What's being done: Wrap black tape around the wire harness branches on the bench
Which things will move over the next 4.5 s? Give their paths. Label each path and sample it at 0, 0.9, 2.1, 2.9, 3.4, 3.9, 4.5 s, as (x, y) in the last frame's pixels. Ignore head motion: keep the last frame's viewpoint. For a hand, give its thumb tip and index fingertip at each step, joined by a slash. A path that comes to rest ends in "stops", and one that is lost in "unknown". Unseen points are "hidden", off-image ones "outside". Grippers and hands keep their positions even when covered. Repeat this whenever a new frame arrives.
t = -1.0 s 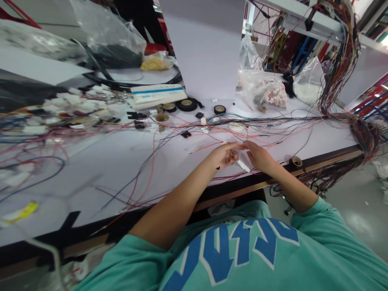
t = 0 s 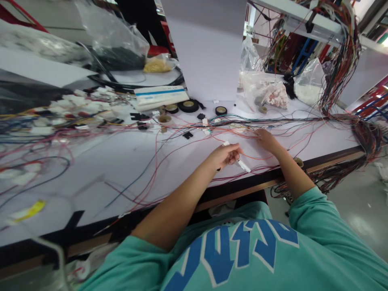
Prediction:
red wires with white connector and sleeve: (242, 165) (240, 156) (240, 154) (234, 161) (228, 154) (219, 147) (227, 148)
left hand: (240, 144)/(240, 153) (229, 133)/(233, 140) (231, 133)/(234, 144) (227, 150)/(226, 158) (222, 141)/(221, 148) (231, 145)/(224, 148) (213, 125)/(219, 126)
right hand: (258, 139)/(251, 135) (281, 149)/(278, 147) (281, 146)/(278, 146) (281, 145)/(283, 144) (281, 144)/(280, 144) (209, 140)/(205, 139) (225, 127)/(228, 127)

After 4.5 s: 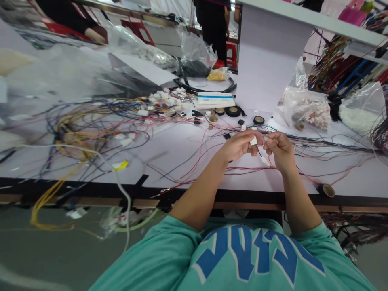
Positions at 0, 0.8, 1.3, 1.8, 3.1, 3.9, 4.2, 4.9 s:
red wires with white connector and sleeve: (263, 158) (255, 144) (255, 145) (255, 146) (256, 146) (260, 143) (261, 140) (256, 148)
dark red wire branch with black sleeve: (250, 170) (250, 170) (250, 170) (250, 170) (250, 170) (250, 170) (259, 165) (266, 168)
left hand: (257, 135)/(261, 137) (257, 129)/(252, 140) (258, 132)/(249, 143) (257, 132)/(250, 142) (259, 133)/(251, 144) (250, 137)/(249, 137) (263, 162)/(265, 165) (261, 162)/(264, 164)
right hand: (267, 139)/(268, 139) (258, 147)/(261, 155) (258, 149)/(260, 157) (257, 149)/(261, 156) (257, 145)/(258, 151) (270, 149)/(269, 148) (272, 145)/(269, 142) (287, 165)/(284, 164)

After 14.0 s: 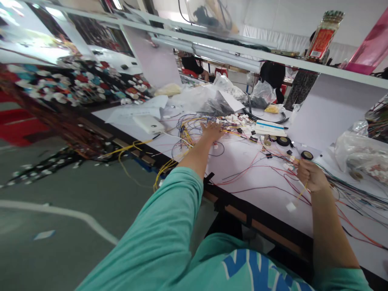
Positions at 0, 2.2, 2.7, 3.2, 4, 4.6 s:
dark red wire branch with black sleeve: (282, 182) hidden hidden (278, 178) (309, 215) (311, 218)
yellow wire with white connector: (301, 192) hidden hidden (337, 189) (290, 175) (304, 224)
left hand: (224, 132)/(220, 124) (195, 133)/(195, 129) unknown

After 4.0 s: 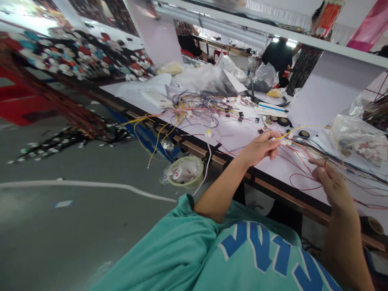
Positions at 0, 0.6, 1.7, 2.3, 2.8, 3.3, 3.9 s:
dark red wire branch with black sleeve: (300, 171) (297, 171) (292, 167) (291, 167) (286, 166) stops
yellow wire with white connector: (287, 134) (290, 171) (287, 183) (281, 181) (276, 176) (283, 181) (283, 185)
left hand: (283, 142)/(280, 141) (287, 176)/(283, 164) (285, 184)/(285, 174) (282, 179)/(280, 170) (284, 178)/(281, 169) (287, 181)/(286, 172) (285, 184)/(285, 178)
right hand: (316, 168)/(307, 165) (296, 181)/(288, 173) (292, 184)/(286, 176) (289, 183)/(282, 181) (291, 179)/(281, 180) (297, 183)/(289, 183) (295, 186)/(289, 189)

